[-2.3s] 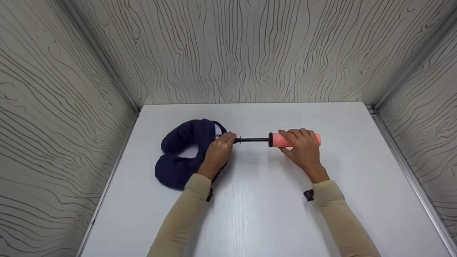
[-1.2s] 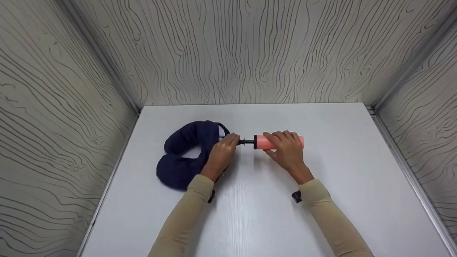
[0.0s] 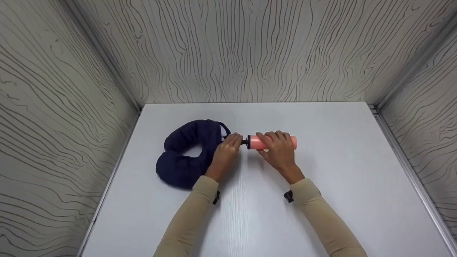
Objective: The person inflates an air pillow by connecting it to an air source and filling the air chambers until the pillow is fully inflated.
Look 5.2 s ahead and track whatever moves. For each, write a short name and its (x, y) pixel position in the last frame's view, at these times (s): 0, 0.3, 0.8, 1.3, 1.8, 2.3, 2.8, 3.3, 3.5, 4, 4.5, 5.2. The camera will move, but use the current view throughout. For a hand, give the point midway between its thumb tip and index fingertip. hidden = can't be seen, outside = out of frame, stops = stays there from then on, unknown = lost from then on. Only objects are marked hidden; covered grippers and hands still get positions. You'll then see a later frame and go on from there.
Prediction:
pink and black hand pump: (264, 142) (270, 141) (285, 141) (266, 144) (270, 141) (283, 141) (263, 143) (272, 143) (282, 143) (270, 145) (265, 144) (287, 142)
right hand: (263, 147) (271, 147) (283, 147) (265, 148) (270, 147) (281, 147) (262, 147) (271, 148) (280, 148) (269, 150) (265, 149) (284, 147)

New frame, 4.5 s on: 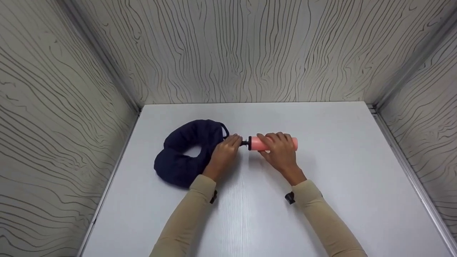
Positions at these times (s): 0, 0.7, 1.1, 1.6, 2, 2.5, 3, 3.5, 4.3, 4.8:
pink and black hand pump: (264, 143) (286, 142) (266, 144) (268, 142) (284, 140) (267, 143) (262, 142) (285, 141) (258, 143) (270, 141)
right hand: (264, 149) (283, 147) (265, 148) (267, 147) (283, 146) (266, 148) (262, 148) (283, 146) (258, 147) (269, 146)

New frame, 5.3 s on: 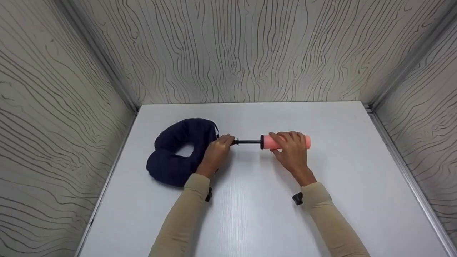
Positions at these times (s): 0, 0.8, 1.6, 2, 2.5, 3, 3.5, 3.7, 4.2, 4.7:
pink and black hand pump: (277, 142) (258, 141) (272, 144) (258, 144) (269, 143) (288, 141) (263, 144) (261, 144) (276, 143) (275, 144)
right hand: (275, 147) (258, 146) (271, 148) (258, 147) (269, 148) (285, 146) (263, 148) (262, 149) (277, 148) (274, 149)

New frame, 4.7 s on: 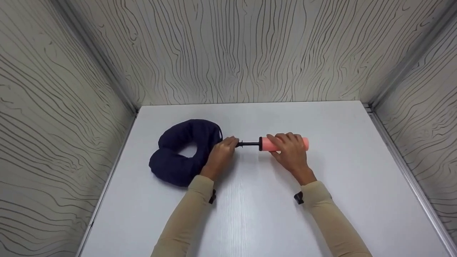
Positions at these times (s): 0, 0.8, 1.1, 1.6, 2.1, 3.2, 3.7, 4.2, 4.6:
pink and black hand pump: (275, 144) (266, 145) (281, 144) (268, 146) (260, 146) (266, 145) (261, 144) (285, 145) (269, 147)
right hand: (274, 149) (267, 150) (280, 150) (268, 152) (260, 151) (266, 150) (262, 149) (284, 149) (269, 152)

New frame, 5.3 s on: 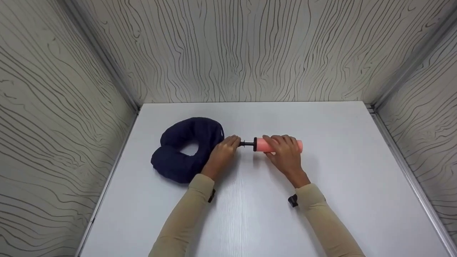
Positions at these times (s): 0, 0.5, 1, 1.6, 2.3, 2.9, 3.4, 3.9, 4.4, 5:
pink and black hand pump: (269, 145) (284, 145) (264, 145) (275, 144) (269, 145) (272, 144) (284, 144) (263, 144) (274, 143) (274, 145)
right hand: (270, 150) (282, 150) (263, 149) (275, 148) (267, 149) (272, 149) (282, 149) (262, 149) (275, 148) (273, 148)

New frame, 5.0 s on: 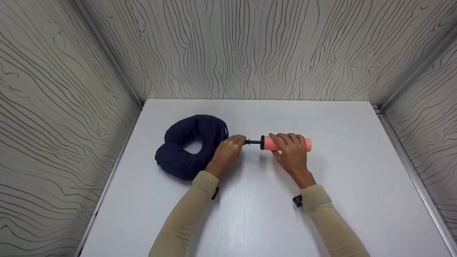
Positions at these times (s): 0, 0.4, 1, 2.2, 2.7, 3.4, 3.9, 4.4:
pink and black hand pump: (277, 143) (268, 143) (289, 143) (279, 141) (286, 143) (273, 142) (292, 142) (271, 141)
right hand: (276, 147) (268, 147) (289, 148) (278, 146) (285, 147) (273, 147) (290, 147) (270, 146)

